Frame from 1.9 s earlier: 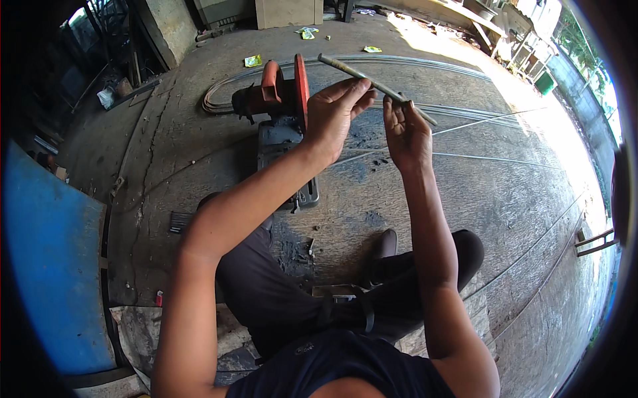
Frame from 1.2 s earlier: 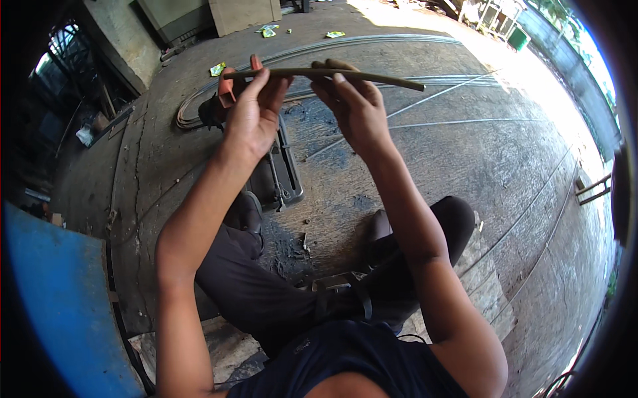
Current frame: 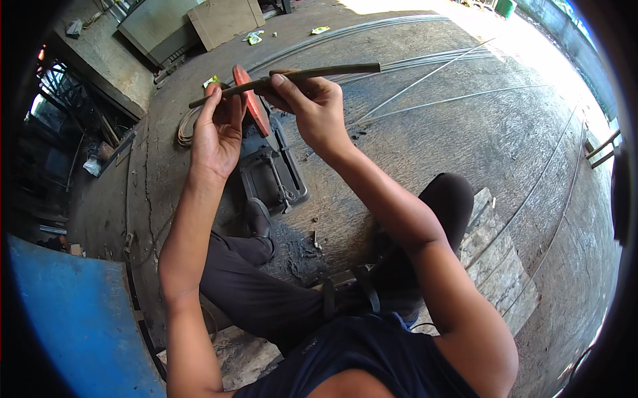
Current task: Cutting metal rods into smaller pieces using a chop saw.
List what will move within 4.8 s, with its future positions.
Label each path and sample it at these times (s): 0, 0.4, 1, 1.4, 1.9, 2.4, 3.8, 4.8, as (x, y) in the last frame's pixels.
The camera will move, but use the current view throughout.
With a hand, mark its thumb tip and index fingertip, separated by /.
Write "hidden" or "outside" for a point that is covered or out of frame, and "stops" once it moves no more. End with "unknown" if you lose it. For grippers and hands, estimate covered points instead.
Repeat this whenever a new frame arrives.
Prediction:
short cut metal rod: (283, 77) (283, 76) (272, 82) (261, 78) (246, 80) (241, 206) (214, 224) (218, 234)
left hand: (213, 92)/(227, 86) (220, 88)/(231, 85) (238, 84)/(240, 82) (216, 87)/(219, 83) (122, 172)/(133, 166) (151, 208)/(153, 205) (161, 273)/(157, 267) (166, 282)/(162, 276)
right hand: (278, 80)/(269, 73) (293, 69)/(283, 77) (300, 91)/(286, 91) (290, 87)/(283, 88) (247, 82)/(246, 80) (235, 213)/(236, 209) (210, 228)/(205, 224) (212, 237)/(208, 235)

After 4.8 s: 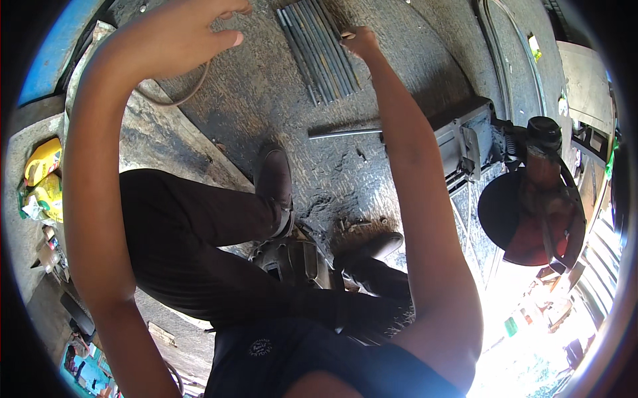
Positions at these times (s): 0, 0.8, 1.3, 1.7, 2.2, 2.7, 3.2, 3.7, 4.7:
left hand: (233, 35)/(245, 7) (252, 41)/(257, 7) (261, 44)/(262, 9) (263, 46)/(266, 10) (273, 48)/(275, 10) (325, 50)/(326, 5) (481, 159)/(499, 121) (501, 189)/(520, 163) (476, 176)/(505, 145)
right hand: (341, 43)/(341, 34) (340, 44)/(342, 38) (338, 44)/(342, 38) (324, 48)/(343, 34) (307, 60)/(340, 35) (325, 131)/(339, 119) (410, 231)/(404, 230) (442, 227)/(440, 227) (463, 223)/(465, 221)

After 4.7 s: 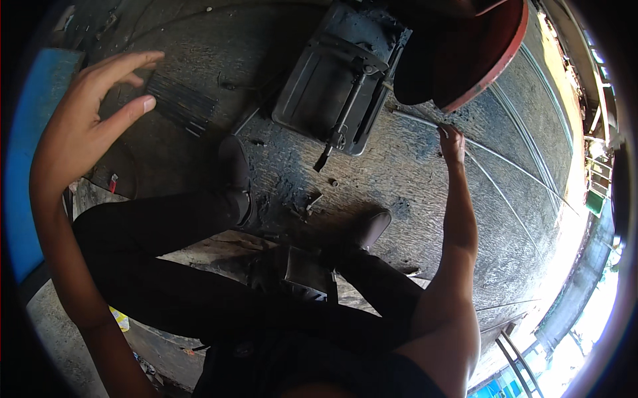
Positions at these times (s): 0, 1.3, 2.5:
left hand: (138, 105)/(151, 54) (151, 99)/(162, 52) (143, 108)/(151, 65)
right hand: (440, 127)/(440, 124) (431, 113)/(424, 102) (449, 126)/(442, 124)

